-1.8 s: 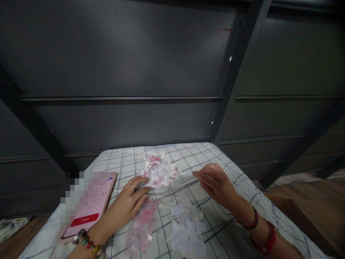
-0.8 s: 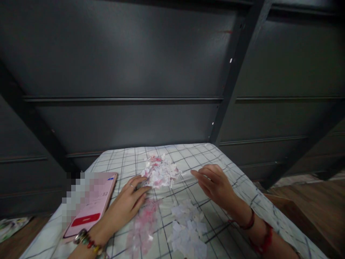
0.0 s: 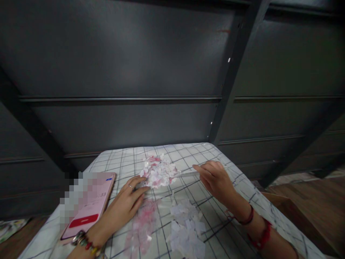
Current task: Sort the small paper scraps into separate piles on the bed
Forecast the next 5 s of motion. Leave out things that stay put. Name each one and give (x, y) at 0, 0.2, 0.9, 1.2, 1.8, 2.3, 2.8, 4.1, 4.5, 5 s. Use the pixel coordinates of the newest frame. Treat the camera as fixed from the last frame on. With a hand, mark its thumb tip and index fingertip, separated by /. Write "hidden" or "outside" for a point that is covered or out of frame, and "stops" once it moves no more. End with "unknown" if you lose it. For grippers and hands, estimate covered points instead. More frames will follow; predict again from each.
white slotted plastic scraper: (185, 176) (186, 178) (185, 176) (182, 179) (182, 183) (185, 194) (195, 216) (223, 253) (230, 254) outside
pile of white paper scraps: (187, 229) (187, 229) (187, 229) (187, 229) (187, 229) (187, 229) (187, 229) (187, 229) (187, 229) (197, 244)
left hand: (143, 195)/(150, 190) (142, 195)/(150, 190) (143, 195)/(150, 191) (143, 195)/(151, 191) (141, 196)/(149, 192) (142, 201)/(152, 196) outside/(162, 227) outside/(178, 253) outside/(182, 251) outside/(171, 242)
right hand: (201, 173)/(193, 169) (201, 173)/(194, 170) (201, 175)/(193, 172) (200, 175)/(192, 173) (197, 180)/(188, 178) (200, 190)/(192, 190) (212, 212)/(201, 212) (246, 234)/(228, 234) outside/(239, 248) outside

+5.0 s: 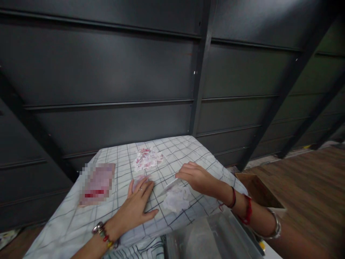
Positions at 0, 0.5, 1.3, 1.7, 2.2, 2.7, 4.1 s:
white slotted plastic scraper: (172, 186) (177, 189) (190, 184) (196, 203) (186, 189) (148, 167) (141, 179)
pile of white paper scraps: (177, 199) (180, 200) (186, 204) (190, 229) (187, 250) stops
pile of pink scraps: (140, 182) (140, 182) (140, 182) (140, 182) (140, 182) (140, 182) (136, 198)
left hand: (155, 209)/(156, 184) (155, 212)/(158, 185) (159, 212)/(161, 189) (158, 212)/(161, 189) (152, 207)/(156, 185) (119, 204)/(120, 187) (118, 214)/(121, 192)
right hand: (184, 176)/(177, 180) (186, 173)/(179, 179) (205, 177)/(197, 181) (214, 190)/(206, 198) (204, 179)/(195, 184) (160, 165)/(156, 167) (153, 170)/(144, 171)

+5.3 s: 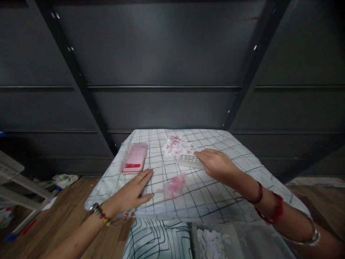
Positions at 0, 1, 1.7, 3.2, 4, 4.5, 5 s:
white slotted plastic scraper: (189, 160) (173, 174) (150, 206) (190, 219) (219, 232) (219, 246) (238, 199)
pile of pink scraps: (175, 186) (171, 191) (156, 229) (153, 253) hidden hidden hidden
left hand: (152, 195)/(153, 172) (142, 201)/(146, 176) (132, 204)/(139, 180) (142, 228)/(158, 216) outside/(186, 256) outside/(190, 254) (190, 248)/(202, 246)
right hand: (204, 159)/(194, 157) (189, 176)/(179, 174) (172, 209)/(158, 210) (229, 216)/(201, 212) (254, 242)/(226, 228) (252, 247)/(225, 236) (266, 192)/(246, 190)

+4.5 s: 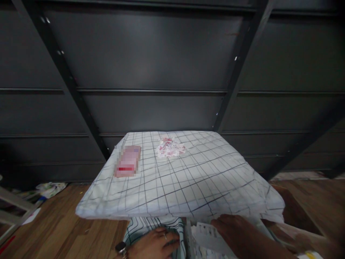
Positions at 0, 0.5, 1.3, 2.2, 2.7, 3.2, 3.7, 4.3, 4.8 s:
white slotted plastic scraper: (207, 237) (219, 190) (184, 132) (189, 138) (192, 140) (192, 141) (191, 141) (192, 142) (194, 141)
left hand: outside/(182, 247) (180, 238)/(191, 236) (162, 151)/(155, 144) (164, 153)/(158, 146) stops
right hand: (234, 234)/(212, 227) (241, 183)/(226, 183) (194, 129)/(188, 128) (200, 135)/(193, 137) (203, 136)/(196, 138) (201, 137)/(196, 138) (199, 139)/(196, 139) (202, 137)/(197, 138) (205, 138)/(197, 137)

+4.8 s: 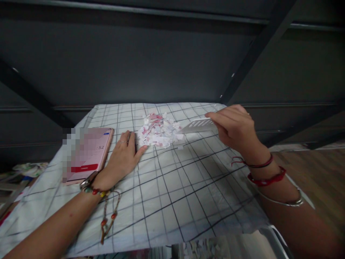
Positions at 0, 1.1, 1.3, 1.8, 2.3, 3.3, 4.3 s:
white slotted plastic scraper: (196, 128) (194, 132) (197, 138) (198, 133) (195, 136) (195, 138) (212, 136)
small cluster of white paper scraps: hidden (177, 153) (180, 156) (183, 160) stops
right hand: (217, 122)/(203, 120) (216, 127)/(200, 127) (216, 130)/(201, 130) (220, 128)/(207, 128) (216, 129)/(205, 130) (214, 132)/(203, 132) (225, 124)/(221, 128)

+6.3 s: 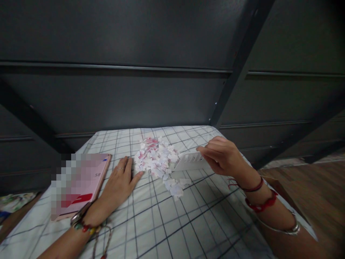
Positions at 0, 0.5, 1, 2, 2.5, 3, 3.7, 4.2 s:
white slotted plastic scraper: (190, 161) (191, 159) (188, 159) (187, 169) (180, 173) (185, 172) (183, 165) (180, 168)
right hand: (204, 154)/(198, 155) (206, 152)/(200, 153) (202, 153)/(196, 153) (201, 160)/(193, 159) (198, 164)/(190, 163) (200, 163)/(190, 162) (199, 159)/(192, 158) (197, 161)/(189, 159)

